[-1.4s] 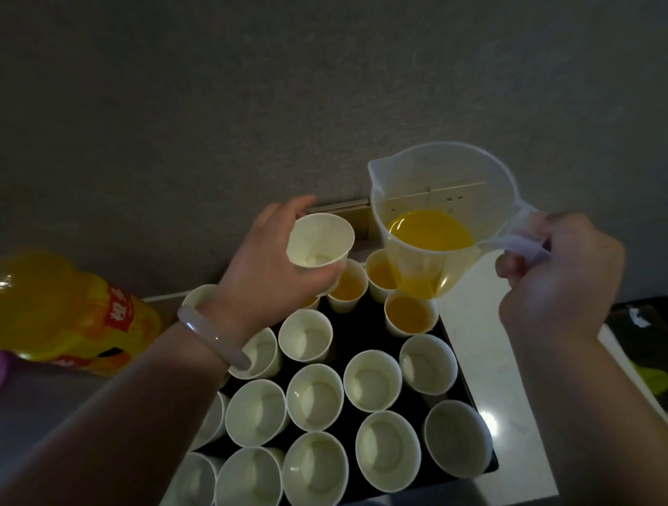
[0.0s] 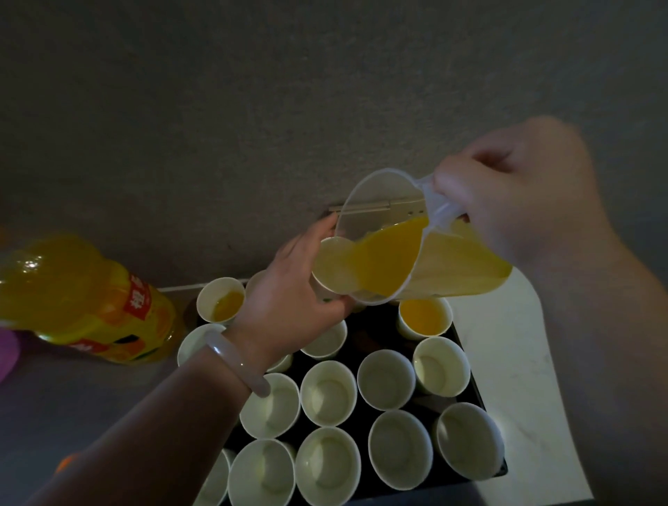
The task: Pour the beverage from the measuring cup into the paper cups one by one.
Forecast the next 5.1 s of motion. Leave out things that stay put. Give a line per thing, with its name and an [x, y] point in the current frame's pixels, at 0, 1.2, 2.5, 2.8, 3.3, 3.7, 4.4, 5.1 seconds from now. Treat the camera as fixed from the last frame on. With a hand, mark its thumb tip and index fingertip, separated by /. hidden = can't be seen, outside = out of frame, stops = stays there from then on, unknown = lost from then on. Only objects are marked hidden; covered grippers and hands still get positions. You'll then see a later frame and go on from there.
clear plastic measuring cup: [417, 240] [418, 233] [442, 233] [445, 241] [446, 247] [439, 253] [431, 246] [480, 225]
white paper cup: [336, 267] [336, 264] [337, 259] [343, 268] [353, 276] [348, 277] [340, 268] [368, 287]
left hand: [363, 301]/[341, 215] [360, 294]/[329, 201] [359, 284]/[317, 196] [360, 292]/[324, 204] [370, 302]/[331, 213] [368, 304]/[330, 213] [358, 292]/[318, 206] [385, 309]/[364, 231]
right hand: [439, 173]/[484, 199] [431, 161]/[478, 187] [536, 210]/[548, 241] [537, 215]/[537, 238] [491, 183]/[529, 197] [465, 187]/[528, 195] [493, 194]/[515, 218] [564, 226]/[550, 229]

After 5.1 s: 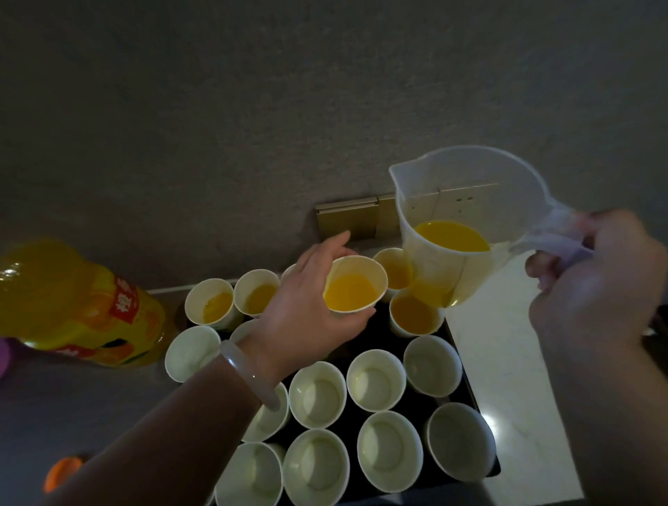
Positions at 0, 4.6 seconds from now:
white paper cup: [353, 287] [369, 340]
left hand: [371, 310]/[348, 230] [419, 332]/[448, 285]

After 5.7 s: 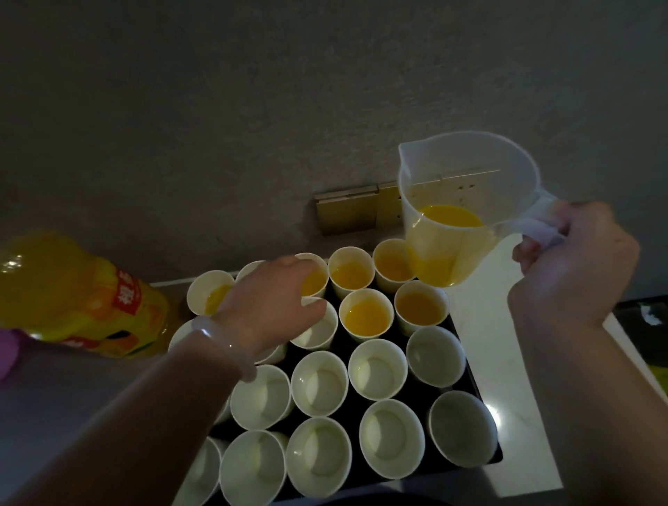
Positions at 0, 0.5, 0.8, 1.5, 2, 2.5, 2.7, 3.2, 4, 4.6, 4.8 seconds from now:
clear plastic measuring cup: [464, 206] [432, 209] [427, 212] [383, 224] [345, 237] [341, 252] [335, 251] [312, 259] [298, 263] [294, 270] [296, 272]
white paper cup: [316, 324] [316, 324] [316, 320] [274, 280] [272, 280] [274, 282] [274, 280] [267, 284] [259, 286] stops
left hand: [326, 294]/[323, 257] [341, 331]/[299, 294] [337, 329]/[300, 296] [297, 299]/[262, 236] [303, 302]/[264, 244] [295, 309]/[267, 249] [297, 306]/[269, 246] [293, 308]/[261, 244] [284, 309]/[257, 250] [281, 310]/[255, 250] [281, 314]/[254, 251]
right hand: [546, 220]/[525, 228] [512, 225]/[493, 233] [504, 219]/[484, 220] [469, 231]/[451, 243] [435, 209]/[436, 241] [364, 183]/[405, 214] [351, 177]/[395, 205] [321, 181]/[378, 202] [305, 178]/[363, 206] [296, 187]/[358, 209] [301, 186]/[360, 216]

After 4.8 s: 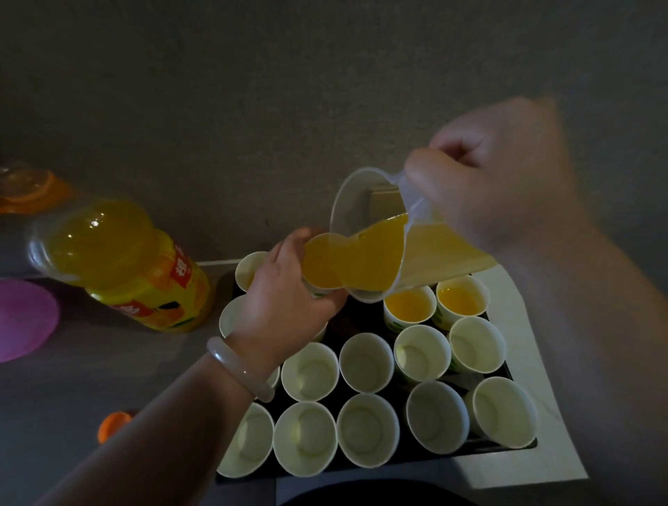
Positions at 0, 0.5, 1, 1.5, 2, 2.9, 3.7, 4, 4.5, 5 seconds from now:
clear plastic measuring cup: [403, 238] [423, 238] [430, 213] [455, 196] [444, 204] [436, 207] [431, 212] [427, 210] [390, 215] [385, 219]
white paper cup: [329, 263] [330, 269] [334, 272] [359, 285] [366, 296] [367, 303] [366, 305] [359, 309] stops
white paper cup: [318, 333] [318, 333] [318, 333] [318, 333] [318, 333] [318, 333] [318, 333] [318, 333] [318, 333] [309, 314]
left hand: [349, 289]/[324, 229] [353, 290]/[321, 235] [361, 291]/[315, 225] [381, 309]/[361, 244] [378, 318]/[373, 252] [377, 318]/[372, 273] [381, 326]/[378, 270] [347, 292]/[336, 254] [333, 332]/[301, 285] [332, 324]/[304, 278]
right hand: [420, 160]/[474, 188] [492, 181]/[510, 210] [530, 205]/[534, 226] [553, 202]/[558, 234] [540, 207]/[519, 234] [528, 206]/[509, 233] [528, 205]/[507, 233] [522, 207]/[504, 236] [478, 209]/[474, 240] [472, 218]/[465, 250]

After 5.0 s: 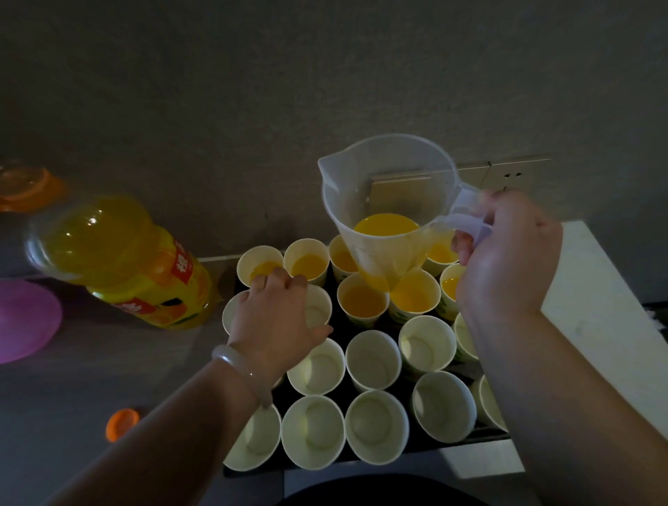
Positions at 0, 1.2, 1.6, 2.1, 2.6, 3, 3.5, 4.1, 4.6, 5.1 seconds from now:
clear plastic measuring cup: [388, 208] [372, 205] [358, 224] [353, 232] [346, 233] [345, 233] [346, 230] [344, 227] [344, 227] [351, 230]
white paper cup: [314, 307] [277, 264] [282, 264] [288, 269] [292, 272] [288, 272] [293, 270] stops
left hand: [336, 317]/[307, 272] [312, 282]/[269, 210] [314, 288]/[272, 210] [321, 297]/[285, 219] [328, 302]/[286, 233] [327, 301]/[280, 230] [330, 297]/[286, 227] stops
right hand: [479, 205]/[472, 237] [470, 174]/[465, 200] [424, 152]/[439, 191] [376, 153]/[420, 187] [353, 153]/[409, 179] [350, 152]/[407, 178] [352, 149]/[413, 167] [349, 147]/[407, 168] [346, 150]/[402, 168] [355, 148]/[409, 175]

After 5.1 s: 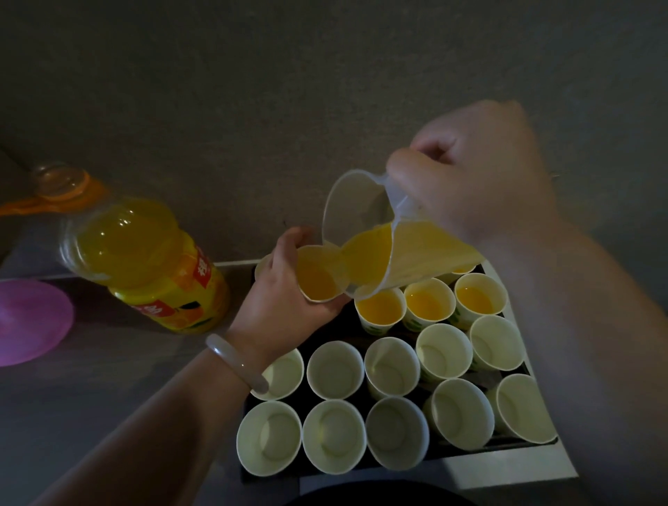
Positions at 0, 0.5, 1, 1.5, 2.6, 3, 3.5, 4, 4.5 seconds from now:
clear plastic measuring cup: [391, 237] [405, 229] [417, 207] [417, 210] [408, 215] [399, 220] [397, 220] [391, 218] [361, 219]
white paper cup: [320, 273] [315, 273] [328, 288] [337, 298] [337, 310] [339, 311] [341, 312] [336, 308] [276, 313]
left hand: [356, 300]/[312, 229] [343, 294]/[303, 228] [358, 307]/[320, 247] [365, 315]/[330, 262] [354, 322]/[336, 269] [356, 324]/[335, 269] [357, 323]/[338, 281] [356, 320]/[328, 281] [302, 317]/[261, 277]
right hand: [398, 161]/[451, 187] [480, 167]/[486, 201] [514, 181]/[504, 212] [508, 184]/[516, 216] [501, 193]/[490, 221] [489, 195]/[477, 228] [487, 198]/[481, 230] [482, 194]/[474, 227] [452, 194]/[439, 221]

